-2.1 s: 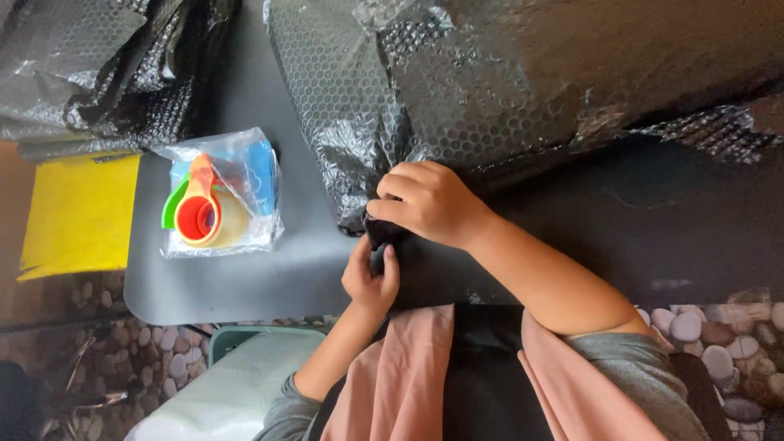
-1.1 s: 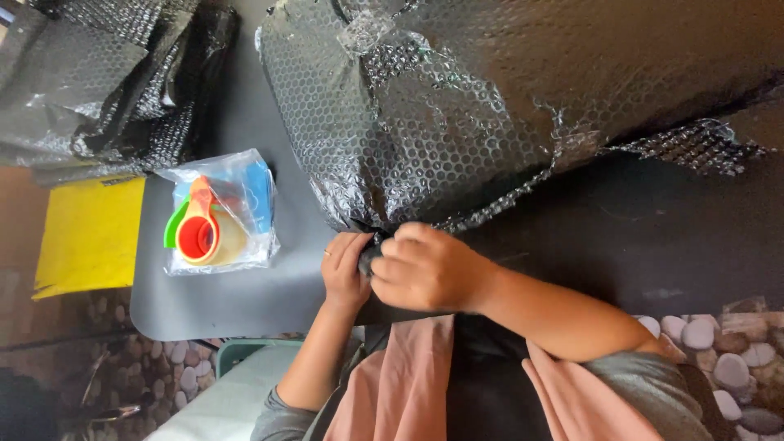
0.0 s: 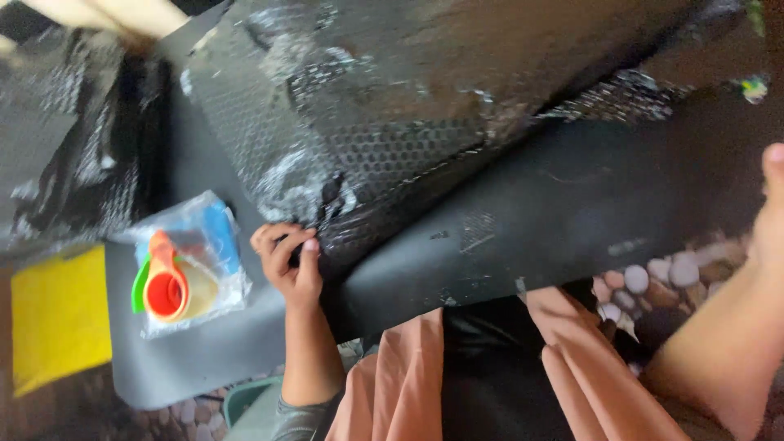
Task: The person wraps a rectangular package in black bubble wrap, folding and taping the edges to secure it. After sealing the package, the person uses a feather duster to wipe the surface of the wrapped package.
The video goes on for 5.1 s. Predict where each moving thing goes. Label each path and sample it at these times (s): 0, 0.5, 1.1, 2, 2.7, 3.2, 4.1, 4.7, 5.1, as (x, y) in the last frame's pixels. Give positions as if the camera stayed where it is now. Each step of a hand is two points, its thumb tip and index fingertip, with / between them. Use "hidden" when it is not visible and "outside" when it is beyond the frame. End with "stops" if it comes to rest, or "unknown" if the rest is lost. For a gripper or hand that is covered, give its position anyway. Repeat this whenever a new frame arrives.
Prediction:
package in black bubble wrap: (429, 74) (387, 72) (414, 82) (408, 63) (419, 61) (403, 71) (369, 67) (369, 64) (376, 60)
piece of clear tape: (708, 240) (758, 227) (534, 216) (305, 208) hidden hidden hidden hidden hidden
left hand: (308, 236)/(312, 234) (307, 236)/(310, 235) (308, 235)/(315, 231) (315, 240)/(319, 227) (367, 256)/(351, 230) (261, 233)/(247, 194) (491, 219)/(502, 207) (494, 250)/(487, 257) (506, 224)/(506, 225)
right hand: (767, 156)/(783, 164) (778, 233)/(770, 235) (551, 214)/(565, 213) (326, 229)/(302, 215) (416, 197)/(409, 169) (609, 212)/(621, 180) (560, 223)/(551, 214) (531, 220)/(502, 189) (526, 222)/(536, 201)

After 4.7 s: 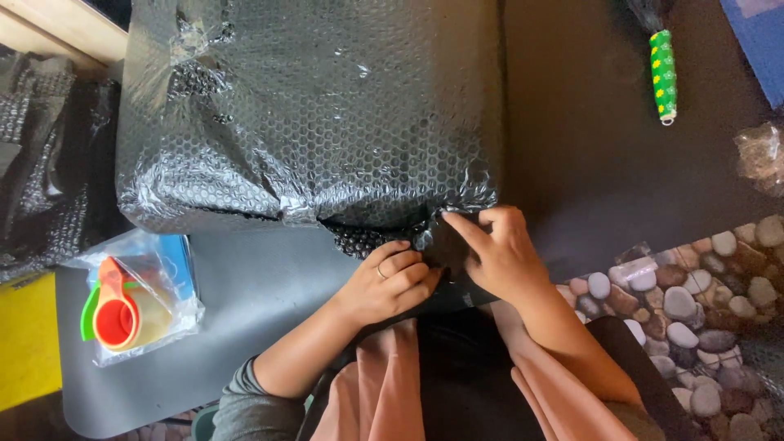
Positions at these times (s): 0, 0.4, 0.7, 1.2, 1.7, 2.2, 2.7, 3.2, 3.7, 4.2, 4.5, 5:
feather duster with green handle: (659, 33) (659, 33) (659, 33) (659, 33) (659, 33) (659, 33) (659, 33) (659, 33) (659, 33) (659, 33) (659, 33) outside
piece of clear tape: (633, 263) (633, 263) (633, 263) (633, 263) (634, 261) (635, 260) (598, 274) (524, 218) (467, 175) (474, 187) (487, 186) (498, 196)
left hand: (438, 274)/(433, 280) (446, 250)/(446, 251) (440, 236)/(447, 231) (461, 263)/(461, 253) (477, 250)/(467, 212) (505, 266)/(480, 218) (521, 284)/(512, 234) (524, 294)/(505, 250) (508, 285)/(503, 241) (467, 282)/(477, 246) (421, 287)/(425, 264) (145, 206)/(110, 194)
right hand: (478, 242)/(447, 214) (473, 244)/(478, 225) (458, 238)/(469, 226) (463, 214)/(502, 220) (612, 220)/(635, 215) (659, 275)/(648, 262) (619, 275)/(617, 290) (437, 202)/(448, 211) (436, 200)/(447, 156) (456, 205)/(464, 159) (500, 190)/(513, 147) (656, 70)/(685, 64)

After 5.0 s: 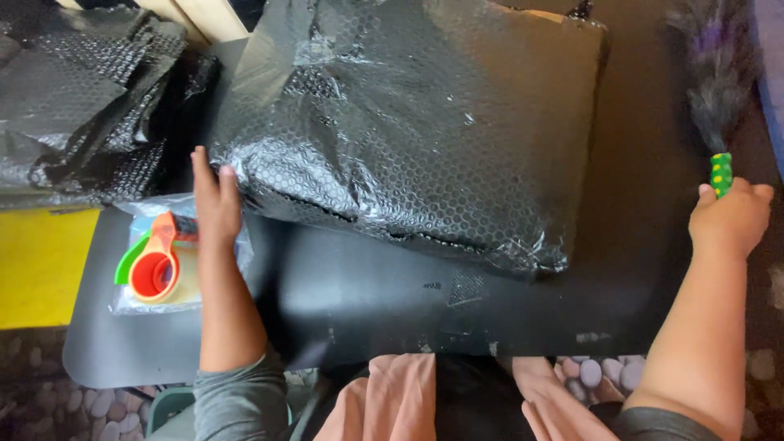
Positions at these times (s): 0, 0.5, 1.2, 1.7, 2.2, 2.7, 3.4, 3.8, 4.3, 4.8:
package in black bubble wrap: (410, 129) (440, 137) (429, 131) stops
feather duster with green handle: (717, 104) (399, 131) (381, 172) (366, 170) (419, 149) (523, 42) (507, 103) (590, 12) (675, 33) (633, 121)
left hand: (224, 169)/(195, 149) (220, 200)/(235, 203) (160, 144)/(181, 130) (164, 144)/(192, 129) (166, 140)/(193, 129) (168, 141)/(195, 131) (171, 139)/(198, 130) (175, 137)/(202, 128) (179, 135)/(206, 127) (186, 137)/(209, 130)
right hand: (706, 182)/(733, 184) (559, 166)/(548, 137) (505, 156)/(491, 134) (507, 163)/(494, 145) (577, 175)/(569, 146) (651, 124)/(660, 98) (650, 139)/(650, 118) (715, 90)/(724, 79) outside outside

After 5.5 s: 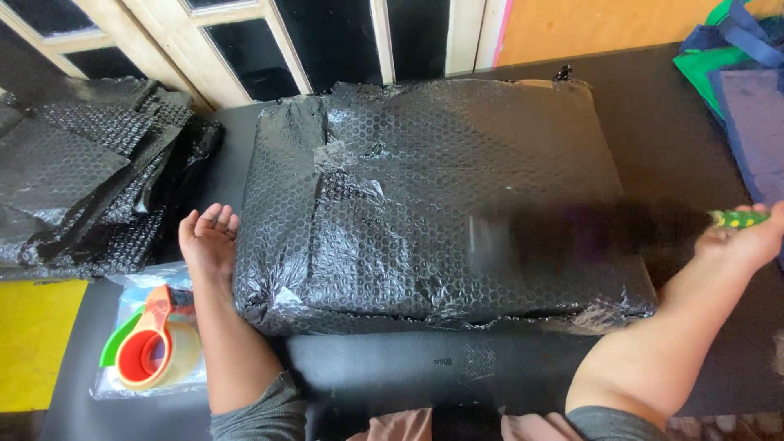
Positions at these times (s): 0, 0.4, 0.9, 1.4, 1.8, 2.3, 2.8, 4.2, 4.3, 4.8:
package in black bubble wrap: (439, 206) (443, 206) (490, 201) stops
feather duster with green handle: (637, 229) (592, 196) (454, 96) (452, 93) (566, 73) (555, 83) (340, 258) (349, 168) (383, 126) (674, 133)
left hand: (195, 213)/(218, 207) (245, 201)/(265, 205) (297, 207)/(295, 211) (270, 204)/(273, 202) (232, 208)/(232, 204) (210, 211)/(215, 208) (155, 241)/(161, 230) (172, 229)/(175, 222) (176, 228)/(178, 222) (187, 223)/(191, 218)

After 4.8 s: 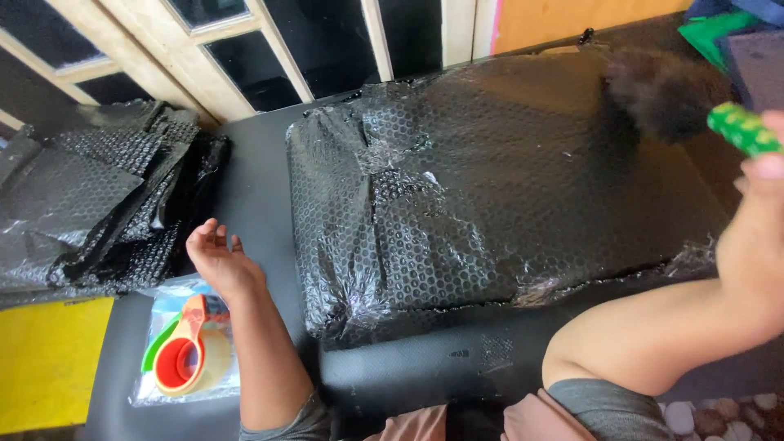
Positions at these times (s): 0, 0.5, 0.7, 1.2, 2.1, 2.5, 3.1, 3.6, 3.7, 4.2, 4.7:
package in black bubble wrap: (490, 190) (490, 190) (490, 190) (490, 190) (490, 190) (490, 190) (490, 190) (490, 190) (490, 190) (504, 206) (447, 198)
feather duster with green handle: (680, 104) hidden hidden outside (506, 358) (580, 343) (671, 311) outside outside outside outside
left hand: (202, 234)/(205, 229) (210, 230)/(215, 226) (210, 230)/(215, 227) (217, 229)/(220, 226) (279, 222)/(286, 220) (282, 224)/(292, 223) (280, 225)/(290, 225) (277, 292)/(277, 280) (292, 304)/(289, 288) (285, 302)/(292, 280) (203, 359)/(152, 313)
right hand: (770, 150)/(763, 116) outside/(773, 120) outside (769, 138)/(755, 120) (561, 432)/(584, 420) (584, 439)/(609, 435) (614, 424)/(633, 425) (699, 386)/(730, 389) (749, 352)/(781, 351) (743, 235)/(727, 228) outside

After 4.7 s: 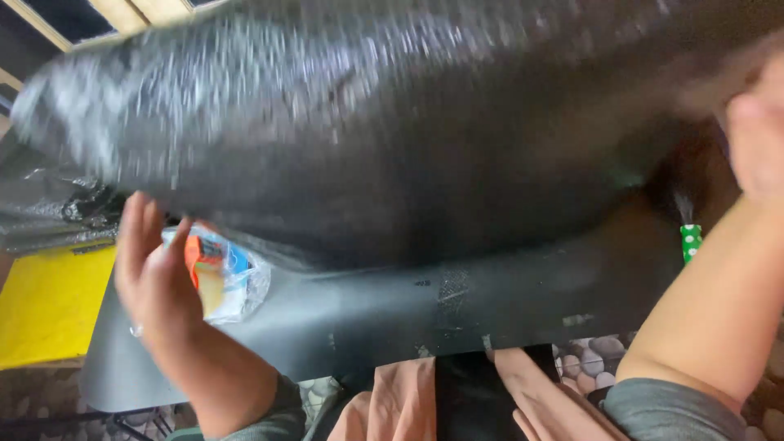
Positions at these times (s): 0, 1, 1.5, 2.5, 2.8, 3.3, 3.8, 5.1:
package in black bubble wrap: (392, 129) (429, 146) stops
feather duster with green handle: (686, 202) (686, 202) (482, 54) (346, 22) (315, 108) (361, 76) (477, 42) hidden
left hand: (172, 244)/(131, 203) (234, 220)/(241, 216) (230, 173)/(248, 170) (238, 178)/(248, 177) stops
right hand: (715, 108)/(765, 34) (654, 253)/(707, 229) (602, 181)/(602, 150) (473, 102)/(474, 85) (474, 141)/(466, 126) (523, 130)/(514, 107) (599, 109)/(600, 93) unknown

